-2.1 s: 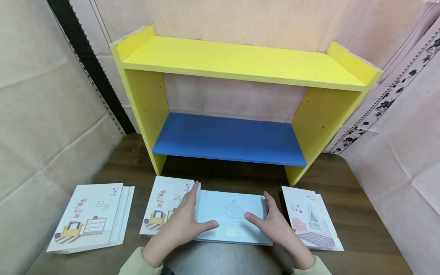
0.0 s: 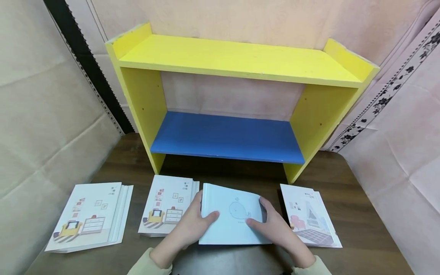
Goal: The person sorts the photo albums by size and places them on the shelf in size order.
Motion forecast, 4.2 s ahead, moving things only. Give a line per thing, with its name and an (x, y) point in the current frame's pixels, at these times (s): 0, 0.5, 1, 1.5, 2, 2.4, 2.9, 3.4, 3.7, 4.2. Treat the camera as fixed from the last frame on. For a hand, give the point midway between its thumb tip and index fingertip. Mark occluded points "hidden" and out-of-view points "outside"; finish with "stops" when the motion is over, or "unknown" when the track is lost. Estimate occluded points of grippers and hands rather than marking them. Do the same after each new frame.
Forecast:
stack of light blue whale albums: (233, 215) (231, 211) (224, 200) (224, 197) (229, 192) (235, 189) (237, 162) (241, 125) (244, 109) (251, 98)
left hand: (210, 199) (206, 191) (196, 185) (194, 183) (198, 182) (204, 194) (195, 167) (190, 129) (192, 112) (202, 110)
right hand: (252, 207) (262, 203) (258, 200) (254, 206) (259, 198) (266, 193) (269, 173) (275, 150) (278, 141) (300, 125)

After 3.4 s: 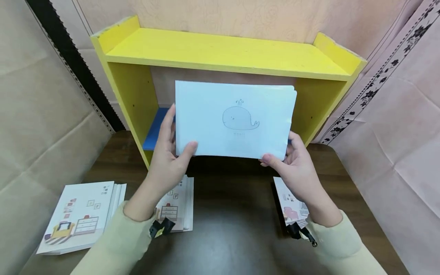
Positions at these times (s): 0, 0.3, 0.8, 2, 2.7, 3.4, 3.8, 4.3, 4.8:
stack of light blue whale albums: (234, 120) (237, 105) (243, 94) (236, 53) stops
stack of yellow armchair albums: (171, 205) (171, 205) (171, 205) (171, 205) (171, 205) (171, 205) (171, 205) (181, 201) (185, 202)
left hand: (184, 125) (185, 108) (195, 106) (190, 59) (181, 144) (164, 183) (158, 187) (161, 193) (165, 192)
right hand: (268, 145) (270, 135) (292, 119) (284, 70) (256, 141) (222, 179) (213, 188) (204, 195) (203, 196)

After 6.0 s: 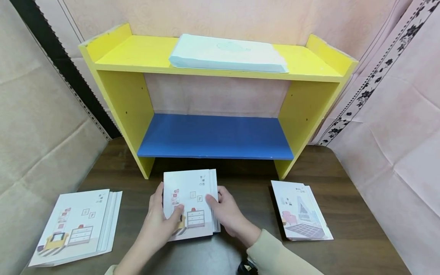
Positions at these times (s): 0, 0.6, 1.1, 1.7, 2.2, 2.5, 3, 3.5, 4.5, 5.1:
stack of yellow armchair albums: (191, 205) (202, 184) (199, 179) (189, 170) (178, 163) (170, 154) (164, 142) (164, 135) stops
left hand: (171, 193) (189, 195) (186, 189) (174, 183) (163, 177) (153, 168) (149, 156) (151, 153) (163, 164) (199, 184)
right hand: (206, 191) (220, 174) (215, 179) (204, 189) (196, 181) (186, 172) (176, 162) (177, 159) (206, 170) (255, 188)

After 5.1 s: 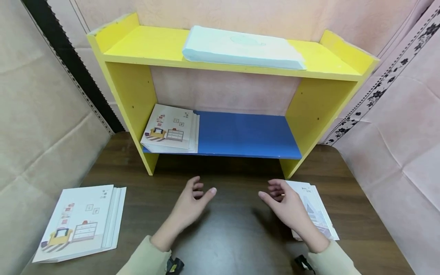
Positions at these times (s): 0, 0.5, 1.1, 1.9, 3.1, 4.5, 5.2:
stack of pink sofa albums: (313, 209) (313, 209) (303, 211) (285, 214) (278, 212) (252, 183) (247, 170)
left hand: (205, 182) (236, 199) (265, 215) (263, 215) (260, 219) (231, 186) (226, 174)
right hand: (262, 188) (296, 197) (311, 203) (296, 207) (290, 199) (265, 178) (262, 189)

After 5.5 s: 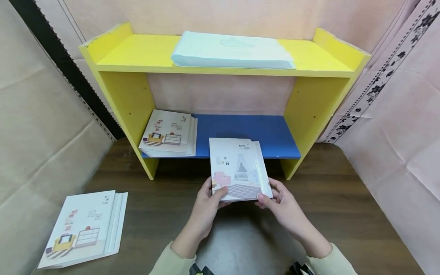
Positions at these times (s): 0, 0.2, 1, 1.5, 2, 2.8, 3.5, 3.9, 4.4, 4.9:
stack of pink sofa albums: (239, 170) (234, 169) (222, 159) (218, 149) (210, 142) (210, 134) stops
left hand: (224, 180) (222, 183) (208, 174) (204, 168) (197, 159) (200, 155) (189, 161) (162, 183) (93, 197) (82, 205)
right hand: (259, 188) (255, 186) (242, 175) (237, 169) (230, 161) (231, 159) (225, 167) (204, 180) (175, 194) (149, 205)

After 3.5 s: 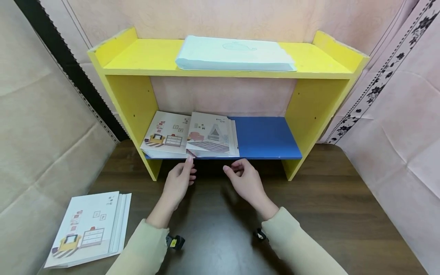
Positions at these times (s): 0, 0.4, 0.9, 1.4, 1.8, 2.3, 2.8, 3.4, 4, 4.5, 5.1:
stack of yellow armchair albums: (90, 229) (90, 229) (90, 229) (93, 226) (107, 225) (122, 224) (142, 218) (174, 210) (208, 200) (236, 186) (240, 175)
left hand: (191, 162) (165, 183) (97, 197) (86, 205) (96, 208) (110, 206) (127, 201) (153, 200) (185, 197) (216, 192) (221, 188)
right hand: (226, 167) (206, 180) (178, 194) (152, 206) (147, 211) (148, 216) (161, 212) (190, 202) (224, 191) (254, 178) (257, 175)

